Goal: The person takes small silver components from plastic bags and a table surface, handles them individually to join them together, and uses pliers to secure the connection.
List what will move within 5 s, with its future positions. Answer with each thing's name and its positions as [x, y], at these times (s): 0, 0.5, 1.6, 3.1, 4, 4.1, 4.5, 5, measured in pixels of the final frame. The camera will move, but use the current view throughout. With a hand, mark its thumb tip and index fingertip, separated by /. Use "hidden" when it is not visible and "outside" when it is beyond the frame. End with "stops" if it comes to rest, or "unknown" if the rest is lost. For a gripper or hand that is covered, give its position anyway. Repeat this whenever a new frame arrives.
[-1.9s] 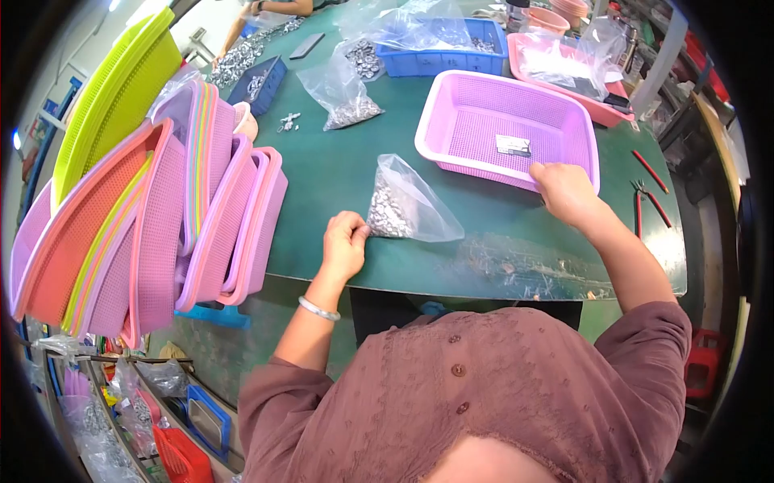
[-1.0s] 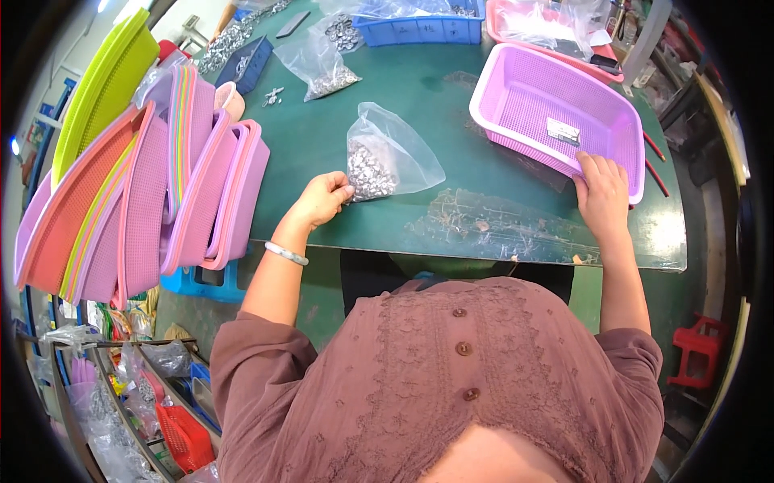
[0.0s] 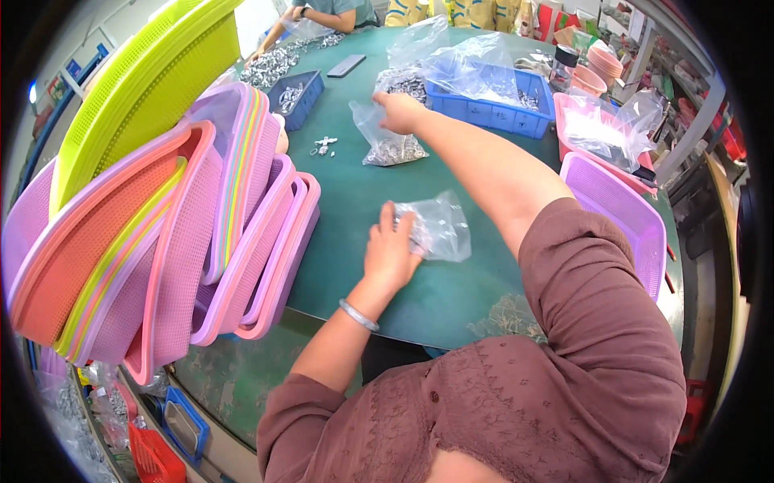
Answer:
purple plastic basket: [617, 217] [617, 217] [632, 229] hidden hidden hidden hidden hidden
clear bag of small silver studs: [433, 229] [391, 178] [381, 187] stops
clear bag for silver discs: [389, 133] [491, 186] [512, 258] [490, 263] stops
pile of silver discs: [395, 151] [496, 208] [513, 269] [505, 268] stops
left hand: [419, 250]/[410, 215] [388, 206]/[364, 171] [498, 215]/[492, 219] [405, 261]/[409, 269] unknown
right hand: [385, 123]/[373, 102] [460, 133]/[461, 133] [664, 291]/[666, 283] unknown

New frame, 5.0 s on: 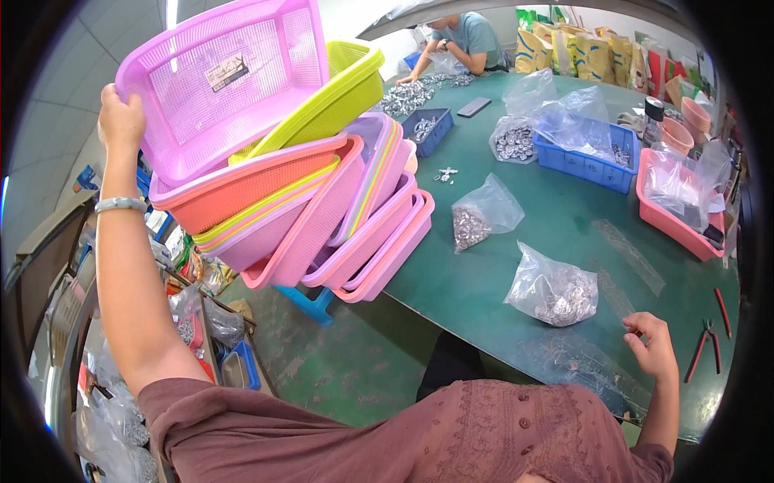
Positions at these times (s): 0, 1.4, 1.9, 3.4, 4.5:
clear bag for silver discs: [551, 289] [551, 289] [568, 289] [577, 207] [579, 231]
pile of silver discs: [566, 299] [566, 299] [574, 298] [575, 302] [582, 279]
left hand: [130, 89]/[115, 87] [474, 271]/[469, 227] [543, 265]/[543, 272] [545, 193]/[551, 187] [564, 298]/[579, 272]
right hand: [630, 339]/[630, 325] [629, 360]/[631, 347] [620, 381]/[625, 369] [628, 374]/[629, 368] [584, 311]/[583, 291]

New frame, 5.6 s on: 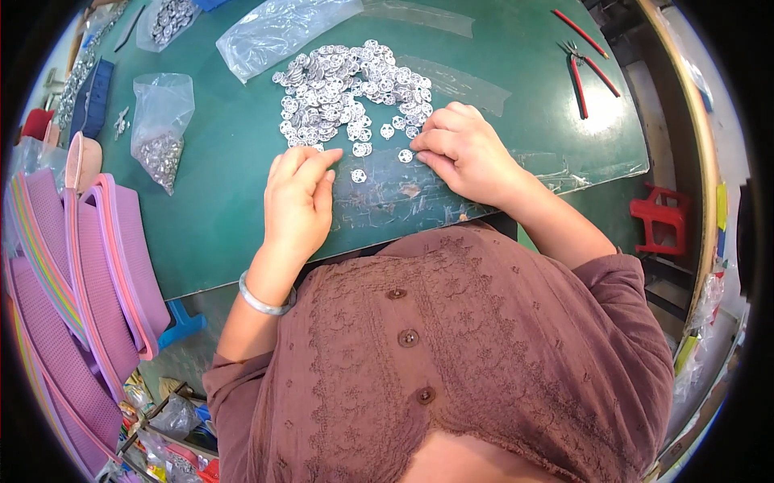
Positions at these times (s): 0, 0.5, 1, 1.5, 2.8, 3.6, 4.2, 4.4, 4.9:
small silver disc: [405, 156] [417, 151] [459, 132] [497, 117] hidden hidden hidden hidden hidden
left hand: [329, 173]/[338, 155] [349, 187]/[345, 173] [370, 180]/[366, 166] [370, 179]/[366, 167] [386, 153]/[401, 137] [375, 165]/[394, 150] [367, 169]/[381, 152] stops
right hand: [425, 156]/[420, 149] [432, 154]/[427, 147] [501, 124]/[498, 119] [442, 149]/[418, 138] [466, 129]/[455, 122] [454, 149]/[454, 141] [445, 149]/[448, 147] [447, 147]/[448, 146] [450, 143]/[455, 144]

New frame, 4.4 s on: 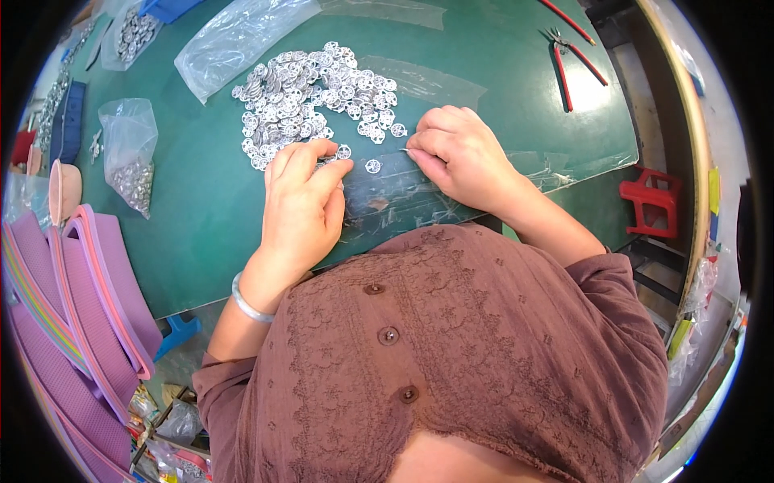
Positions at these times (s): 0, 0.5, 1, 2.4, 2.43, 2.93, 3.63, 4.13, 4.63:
left hand: [332, 181]/[346, 164] [335, 180]/[347, 165] [359, 175]/[367, 159] [339, 166]/[340, 163] [340, 167]/[340, 163] [341, 169]/[344, 159] [350, 172]/[353, 158] [365, 156]/[370, 137] [384, 143]/[386, 124]
right hand: [416, 154]/[418, 151] [419, 149]/[425, 149] [417, 145]/[420, 147] [431, 133]/[421, 125] [429, 135]/[418, 128] [421, 127]/[399, 122] [446, 119]/[429, 115] [433, 134]/[428, 127] [422, 134]/[422, 125]

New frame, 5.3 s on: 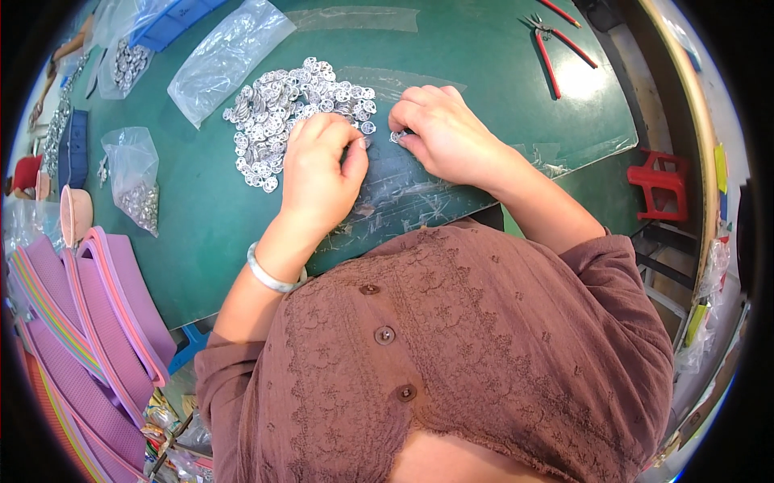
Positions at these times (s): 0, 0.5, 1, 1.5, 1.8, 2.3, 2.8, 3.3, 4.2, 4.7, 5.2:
small silver disc: [395, 136] [385, 131] [362, 157] [358, 162] [359, 167] [355, 183] [345, 187] [345, 176] [342, 165] [339, 163] [336, 166]
small silver disc: [365, 142] [340, 161] [339, 168] [341, 172] [342, 173] [347, 181] [339, 174] [331, 167] [325, 169] hidden hidden
left hand: [359, 143]/[357, 140] [327, 154]/[328, 157] [320, 160]/[329, 159] [331, 171]/[334, 162] [337, 174]/[338, 153] [350, 187]/[329, 123] [333, 175]/[336, 174] [317, 167]/[326, 163] [306, 170]/[320, 156] [327, 170]/[331, 162] unknown
right hand: [404, 138]/[401, 133] [396, 136]/[393, 128] [373, 155]/[365, 140] [369, 164]/[359, 152] [368, 166]/[357, 156] [362, 179]/[358, 173] [345, 179]/[348, 179] [353, 168]/[346, 164] [355, 158]/[345, 153] [352, 157]/[347, 152] [348, 168]/[346, 172]

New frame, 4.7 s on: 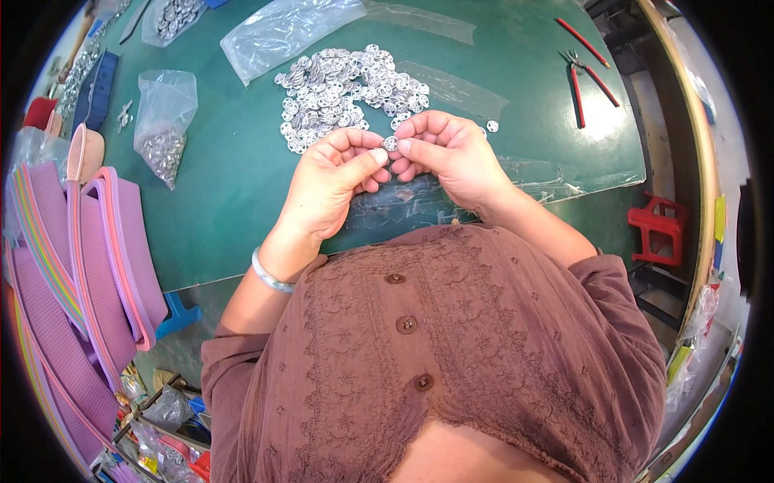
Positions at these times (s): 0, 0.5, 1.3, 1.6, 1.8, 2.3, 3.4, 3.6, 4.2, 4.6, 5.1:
small silver disc: [391, 144] [387, 146] [337, 146] [331, 147] [334, 145] [350, 136] hidden hidden hidden hidden hidden
small silver disc: hidden hidden [317, 155] [313, 158] [314, 157] [322, 147] hidden hidden [348, 160] stops
right hand: [404, 142]/[398, 137] [398, 151]/[394, 154] [348, 148]/[347, 157] [342, 149]/[342, 158] [345, 147]/[343, 154] [359, 139]/[357, 145] [380, 168]/[372, 162] [376, 170]/[372, 165] [525, 81]/[538, 51] [569, 90]/[589, 67] [588, 94]/[593, 81]

